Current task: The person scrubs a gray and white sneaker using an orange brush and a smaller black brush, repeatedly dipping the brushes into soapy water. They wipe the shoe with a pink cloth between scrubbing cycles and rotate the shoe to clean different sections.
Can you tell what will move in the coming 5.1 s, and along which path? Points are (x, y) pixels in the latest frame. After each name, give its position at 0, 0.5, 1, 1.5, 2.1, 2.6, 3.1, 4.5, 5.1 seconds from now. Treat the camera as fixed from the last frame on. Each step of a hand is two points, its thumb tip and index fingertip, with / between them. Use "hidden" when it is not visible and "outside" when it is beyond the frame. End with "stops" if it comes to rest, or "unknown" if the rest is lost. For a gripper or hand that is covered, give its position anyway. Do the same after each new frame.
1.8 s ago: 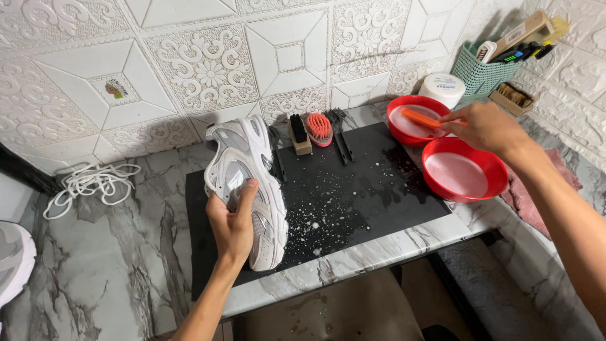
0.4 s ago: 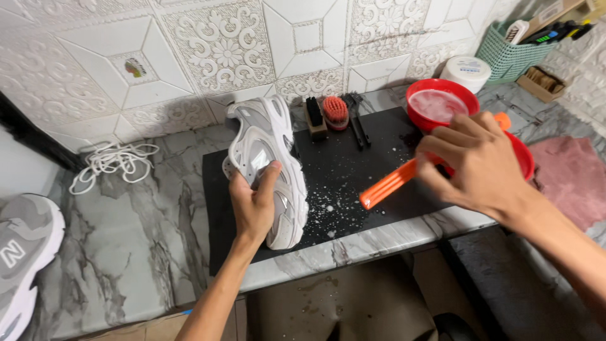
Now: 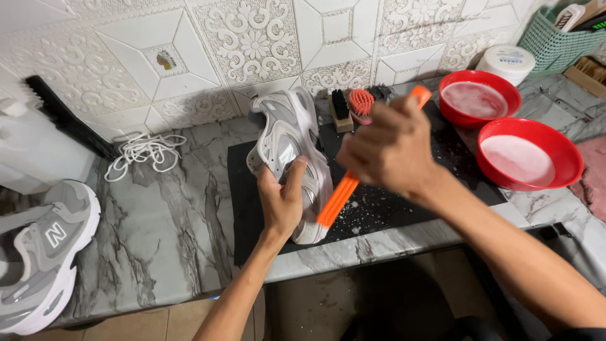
gray and white sneaker: (294, 161) (286, 163) (285, 162) (282, 164) (284, 162) (286, 163) (275, 155) (278, 160) (280, 161)
long orange brush: (369, 161) (371, 162) (380, 176) (373, 195) (369, 197) (387, 139) (411, 92) (403, 114) (403, 114)
small black brush: (386, 95) (386, 95) (386, 95) (386, 95) (386, 95) (386, 95) (386, 95) (407, 77) (521, 86)
left hand: (306, 164)/(297, 158) (297, 165)/(287, 159) (297, 163)/(290, 159) (292, 162)/(283, 155) (294, 164)/(283, 153) (296, 166)/(288, 157) (286, 167)/(273, 154) (288, 176)/(272, 160) (287, 174)/(280, 165)
right hand: (344, 145)/(369, 161) (359, 143)/(376, 162) (367, 154)/(383, 178) (360, 174)/(372, 196) (357, 173)/(369, 195) (390, 106)/(402, 140) (405, 106)/(413, 103) (418, 96)/(422, 92) (530, 96)/(528, 94)

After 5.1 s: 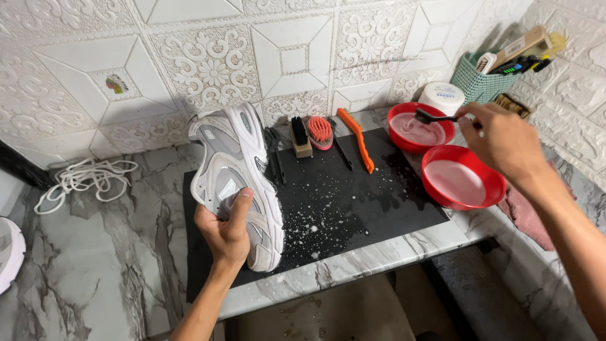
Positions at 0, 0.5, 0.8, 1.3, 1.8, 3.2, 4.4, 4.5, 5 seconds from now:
gray and white sneaker: (239, 185) (237, 182) (241, 183) (242, 181) (240, 182) (243, 183) (244, 181) (239, 184) (258, 183)
small black brush: (445, 118) (480, 170) (390, 207) (298, 251) (290, 260) (315, 252) (277, 225) (285, 235) (292, 187)
left hand: (246, 198)/(238, 188) (245, 192)/(232, 177) (249, 191)/(234, 176) (257, 190)/(238, 172) (254, 191)/(235, 172) (252, 188)/(241, 175) (260, 193)/(244, 173) (253, 192)/(236, 173) (269, 199)/(260, 180)
right hand: (460, 124)/(459, 122) (498, 182)/(490, 173) (413, 210)/(399, 194) (293, 264)/(300, 259) (284, 261)/(299, 263) (316, 262)/(308, 249) (300, 235)/(289, 235) (308, 239)/(300, 241) (286, 206)/(305, 194)

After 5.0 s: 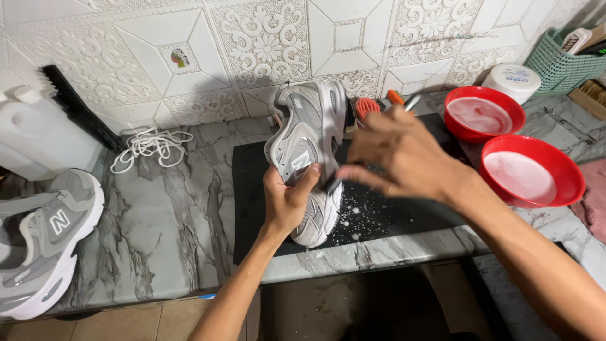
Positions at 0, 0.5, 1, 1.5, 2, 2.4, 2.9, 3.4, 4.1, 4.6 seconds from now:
gray and white sneaker: (307, 159) (309, 159) (311, 160) (294, 163) (301, 173) (319, 187) (315, 189) (313, 197) (311, 191) (310, 198)
small black brush: (365, 153) (374, 129) (356, 177) (503, 88) (554, 125) (525, 138) (369, 201) (377, 177) (434, 145) (397, 164)
left hand: (316, 176)/(309, 157) (316, 173)/(312, 166) (317, 176)/(312, 173) (296, 160)/(291, 155) (294, 156)/(294, 160) (336, 166)/(331, 137) (335, 179)/(327, 149) (327, 182)/(321, 154) (326, 176)/(326, 148) (331, 185)/(331, 156)
right hand: (338, 183)/(357, 173) (349, 168)/(369, 153) (347, 192)/(361, 185) (518, 102)/(518, 90) (556, 137)/(573, 126) (553, 162)/(540, 145) (363, 228)/(356, 224) (373, 201)/(377, 198) (434, 151)/(438, 149) (390, 188)/(391, 183)

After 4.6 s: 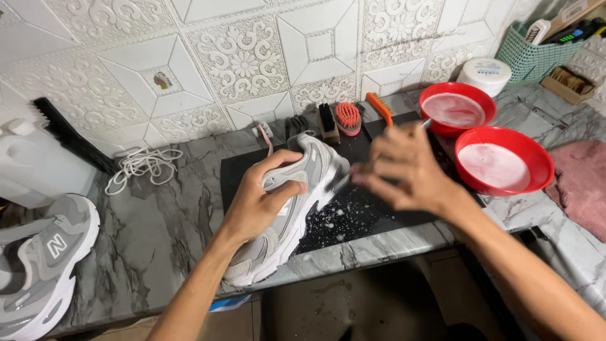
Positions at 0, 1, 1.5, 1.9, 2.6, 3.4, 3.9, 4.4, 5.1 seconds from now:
gray and white sneaker: (287, 204) (283, 204) (282, 190) (267, 179) (285, 181) (282, 186) (282, 188) (282, 194) (298, 161)
small black brush: (365, 164) (346, 182) (397, 140) (448, 101) (509, 163) (373, 208) (379, 196) (355, 218) (355, 178)
left hand: (305, 189)/(304, 162) (299, 182)/(291, 158) (290, 178)/(280, 155) (283, 159)/(281, 149) (312, 162)/(295, 184) (347, 186)/(323, 173) (339, 187)/(318, 176) (331, 204)/(304, 198) (314, 222)/(295, 220)
right hand: (359, 187)/(362, 182) (338, 201)/(343, 198) (380, 146)/(385, 135) (456, 114)/(457, 101) (526, 173)/(518, 169) (367, 228)/(376, 231) (373, 211)/(380, 215) (349, 228)/(359, 233) (367, 162)/(354, 200)

